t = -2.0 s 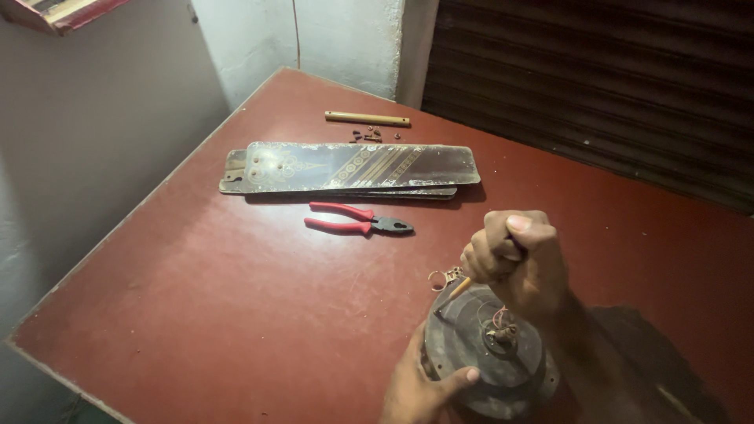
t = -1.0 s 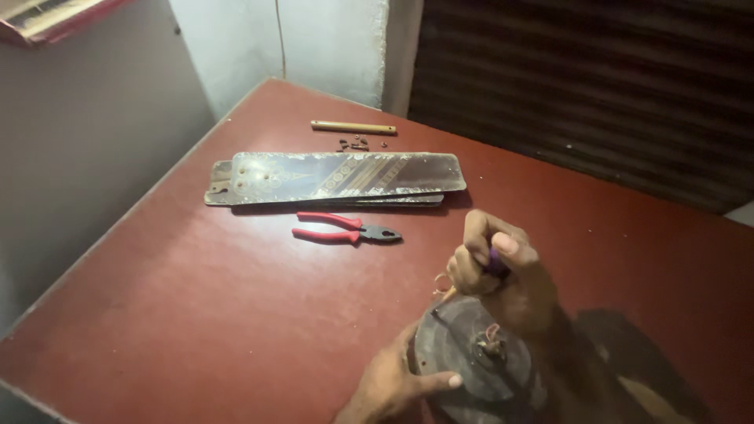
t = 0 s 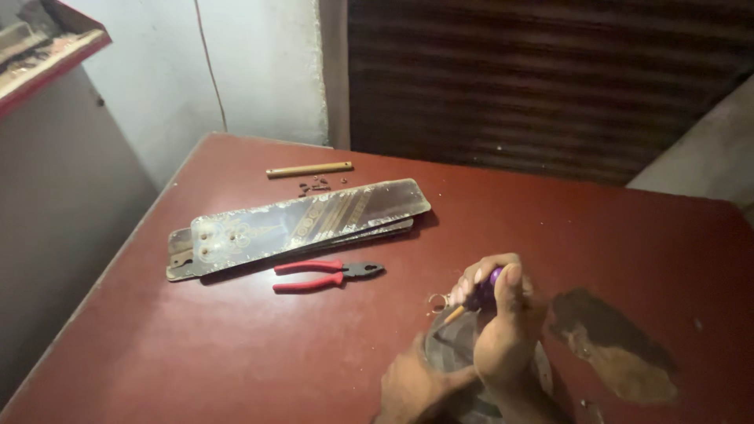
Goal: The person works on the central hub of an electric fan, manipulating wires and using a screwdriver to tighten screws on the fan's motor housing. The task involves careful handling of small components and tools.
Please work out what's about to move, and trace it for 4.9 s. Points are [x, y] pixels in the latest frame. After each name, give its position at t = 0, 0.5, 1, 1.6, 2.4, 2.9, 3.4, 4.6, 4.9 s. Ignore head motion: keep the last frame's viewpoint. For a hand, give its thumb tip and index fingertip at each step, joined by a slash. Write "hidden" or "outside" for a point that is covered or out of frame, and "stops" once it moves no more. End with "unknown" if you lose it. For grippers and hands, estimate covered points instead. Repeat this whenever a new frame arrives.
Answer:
right hand: [516, 271]/[480, 281] [527, 262]/[506, 291] [517, 253]/[507, 289] [504, 255]/[510, 293] [515, 252]/[478, 271] [493, 253]/[482, 289] [482, 260]/[486, 301] [499, 251]/[491, 291] [488, 258]/[472, 272]

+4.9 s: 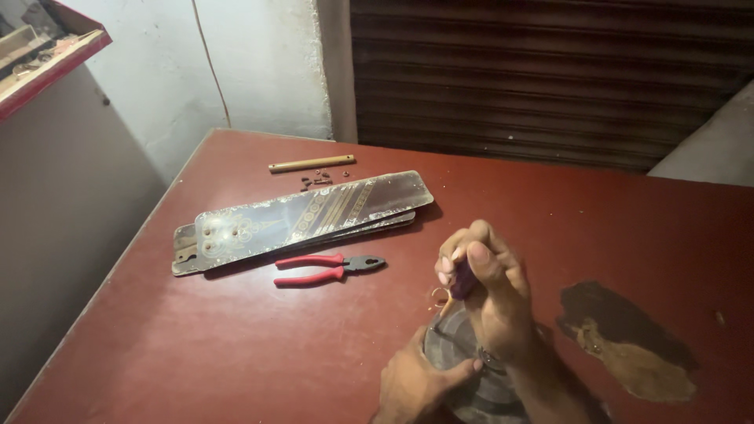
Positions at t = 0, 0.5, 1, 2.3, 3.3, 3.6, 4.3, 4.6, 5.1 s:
right hand: [480, 248]/[465, 263] [506, 238]/[484, 278] [470, 253]/[462, 265] [473, 247]/[444, 279] [502, 227]/[475, 249] [502, 225]/[471, 257] [502, 237]/[478, 248] [502, 241]/[473, 253] [500, 236]/[483, 274]

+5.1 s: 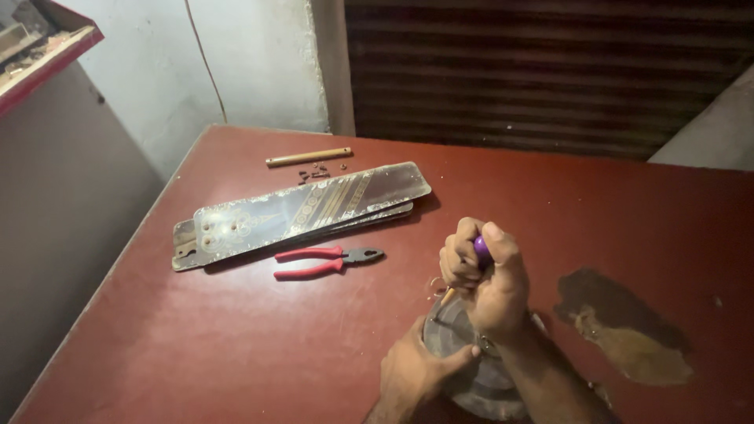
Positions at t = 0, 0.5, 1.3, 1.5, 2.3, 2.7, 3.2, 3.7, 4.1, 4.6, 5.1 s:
purple-handled screwdriver: [464, 273] [464, 275] [471, 281] [474, 280] [492, 273] [490, 273] [497, 271] [486, 274] [493, 274] [477, 272] [481, 276]
right hand: [494, 225]/[478, 263] [500, 222]/[474, 242] [503, 222]/[492, 267] [521, 228]/[486, 247] [534, 215]/[493, 252] [511, 225]/[493, 240] [528, 224]/[487, 246] [498, 221]/[487, 264] [513, 224]/[492, 247] [495, 227]/[453, 221] [499, 230]/[476, 267]

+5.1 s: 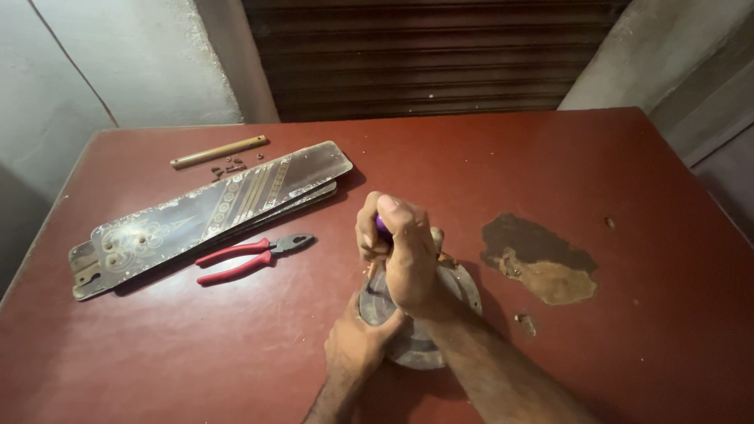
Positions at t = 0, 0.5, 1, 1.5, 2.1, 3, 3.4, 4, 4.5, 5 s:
right hand: [389, 200]/[375, 241] [389, 206]/[377, 237] [385, 208]/[373, 216] [386, 200]/[369, 230] [393, 193]/[376, 225] [404, 192]/[373, 225] [401, 200]/[375, 216] [393, 192]/[378, 219] [408, 187]/[375, 218] [392, 192]/[369, 204]

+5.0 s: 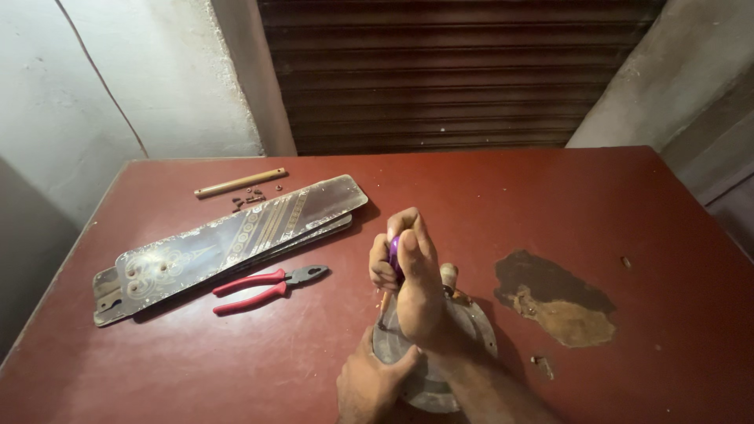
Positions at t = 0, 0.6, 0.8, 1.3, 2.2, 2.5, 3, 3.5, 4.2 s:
right hand: [413, 232]/[390, 242] [412, 227]/[381, 250] [419, 222]/[387, 257] [411, 226]/[388, 248] [402, 226]/[393, 244] [407, 226]/[388, 250] [412, 222]/[394, 262] [400, 228]/[390, 251] [399, 219]/[384, 255]

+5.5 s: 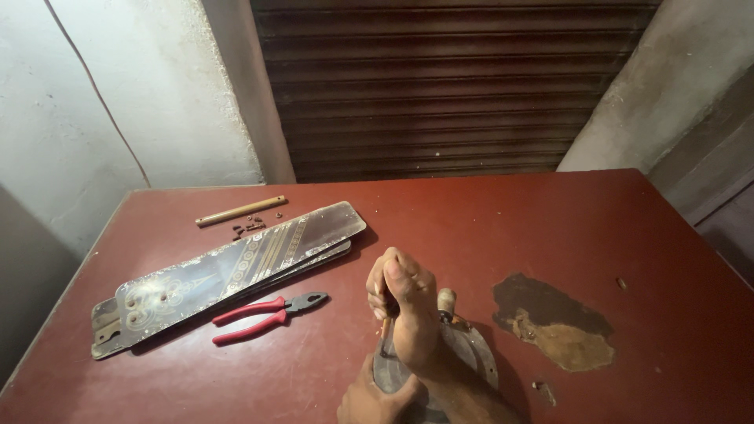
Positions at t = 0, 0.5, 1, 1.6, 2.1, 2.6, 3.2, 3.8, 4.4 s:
right hand: [396, 263]/[385, 291] [389, 266]/[364, 286] [394, 261]/[377, 276] [410, 255]/[385, 278] [437, 247]/[406, 285] [401, 258]/[386, 282] [408, 250]/[406, 295] [399, 256]/[387, 283] [427, 245]/[406, 291]

